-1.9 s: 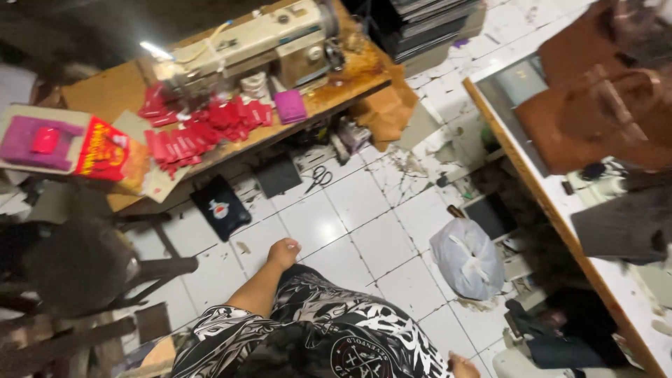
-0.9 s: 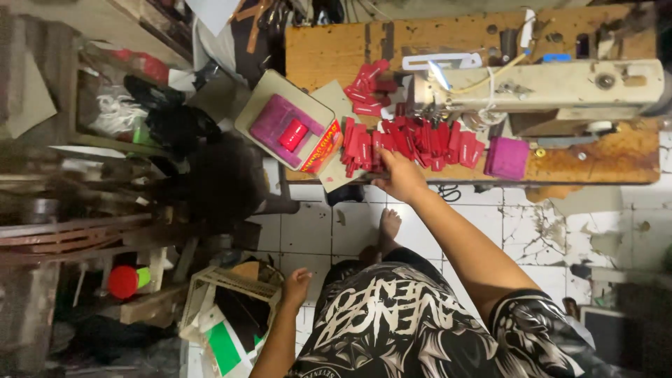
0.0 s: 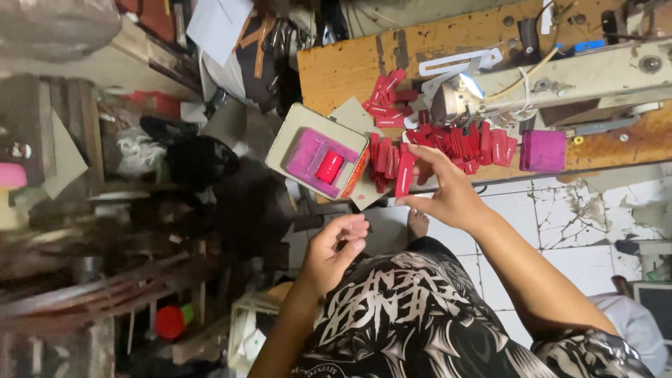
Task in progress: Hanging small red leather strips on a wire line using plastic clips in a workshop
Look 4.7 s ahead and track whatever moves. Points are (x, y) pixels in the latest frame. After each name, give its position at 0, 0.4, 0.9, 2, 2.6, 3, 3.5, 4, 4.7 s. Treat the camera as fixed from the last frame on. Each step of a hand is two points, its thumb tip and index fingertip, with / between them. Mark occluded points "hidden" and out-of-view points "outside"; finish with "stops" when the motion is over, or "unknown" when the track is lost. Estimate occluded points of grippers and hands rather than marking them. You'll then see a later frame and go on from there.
red leather strip: (404, 170) (340, 202) (335, 194) (344, 171) (350, 168) (351, 170) (348, 169) (335, 163) (342, 164)
left hand: (364, 241)/(363, 216) (340, 206)/(342, 184) (318, 193)/(327, 177) (329, 171)/(337, 162) (339, 167)/(340, 159) (340, 166)/(341, 158) (335, 162)/(337, 156) (319, 156)/(319, 151) (326, 158)/(326, 153)
right hand: (397, 201)/(407, 146) (335, 242)/(362, 182) (335, 213)/(345, 197) (337, 173)/(347, 180) (341, 161)/(348, 166) (341, 164)/(348, 166) (335, 167)/(343, 168) (330, 166)/(333, 161) (342, 171)/(344, 167)

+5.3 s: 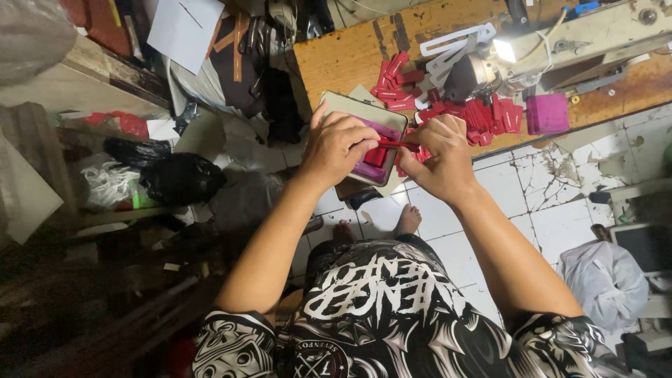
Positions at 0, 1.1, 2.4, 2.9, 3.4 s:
left hand: (377, 142)/(376, 138) (358, 136)/(360, 113) (370, 144)/(384, 113) (384, 150)/(399, 119) (384, 150)/(403, 120)
right hand: (399, 147)/(405, 145) (389, 145)/(401, 143) (385, 149)/(393, 147) (403, 152)/(411, 151) (397, 148)/(406, 145)

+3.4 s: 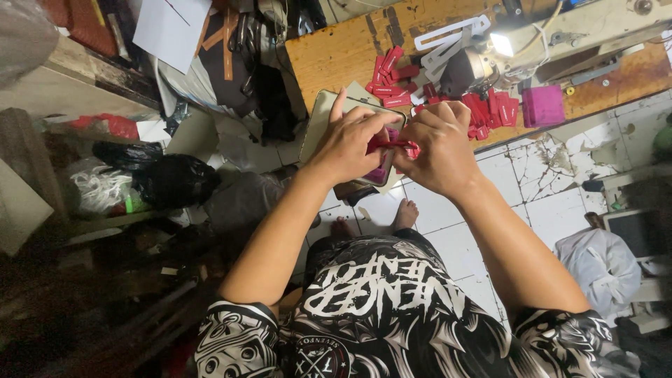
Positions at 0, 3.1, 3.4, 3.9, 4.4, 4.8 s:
red leather strip: (397, 145) outside outside outside outside hidden
left hand: (382, 150)/(400, 119) outside outside unknown
right hand: (396, 148)/(405, 144) outside outside outside outside unknown

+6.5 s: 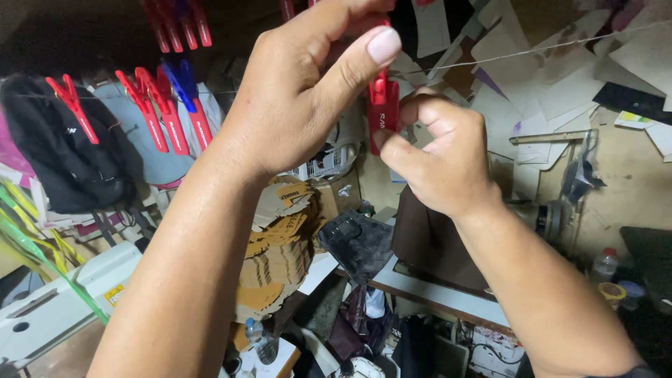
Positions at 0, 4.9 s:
right hand: (385, 132)/(390, 139) outside

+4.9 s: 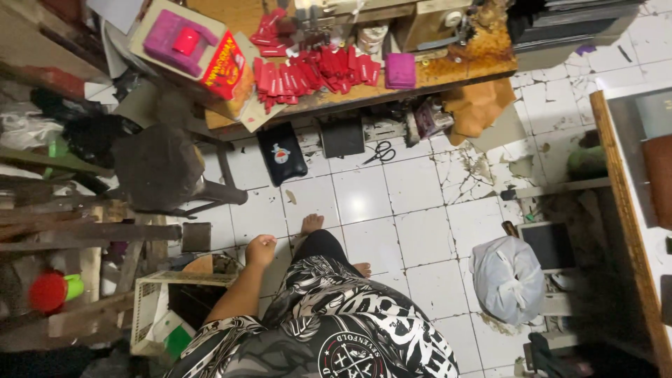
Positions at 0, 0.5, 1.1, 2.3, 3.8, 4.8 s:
red leather strip: hidden hidden (297, 83) (294, 82) (198, 23) (159, 23)
left hand: (277, 240)/(275, 237) (219, 234)/(216, 231) (166, 197)/(166, 195) (221, 157)/(220, 149) (172, 9)/outside outside
right hand: (421, 356)/(423, 354) (370, 204)/(374, 207) (293, 91)/(303, 92) (290, 91)/(300, 84) (222, 54)/(230, 28) (165, 39)/(171, 36)

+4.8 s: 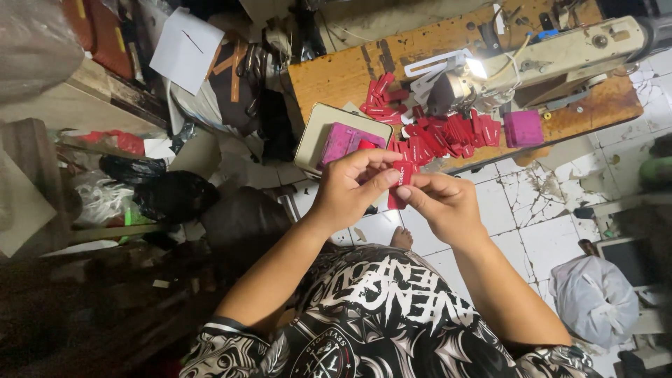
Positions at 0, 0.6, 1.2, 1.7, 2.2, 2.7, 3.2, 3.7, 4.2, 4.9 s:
red leather strip: (400, 184) (399, 162) (389, 156) (392, 157) (387, 155) (375, 150) (376, 153) (377, 152) stops
left hand: (395, 172)/(397, 156) (399, 149)/(407, 144) (387, 148)/(383, 144) (387, 147)/(384, 142) (381, 144)/(379, 140) (358, 141)/(356, 138) (358, 147)/(355, 143) (363, 149)/(363, 145) stops
right hand: (394, 191)/(398, 186) (385, 164)/(393, 165) (374, 150)/(382, 153) (379, 153)/(385, 154) (374, 153)/(383, 153) (366, 153)/(373, 149) (376, 156)/(381, 153) (385, 157)/(390, 154) (379, 152)/(386, 150) (368, 152)/(374, 147)

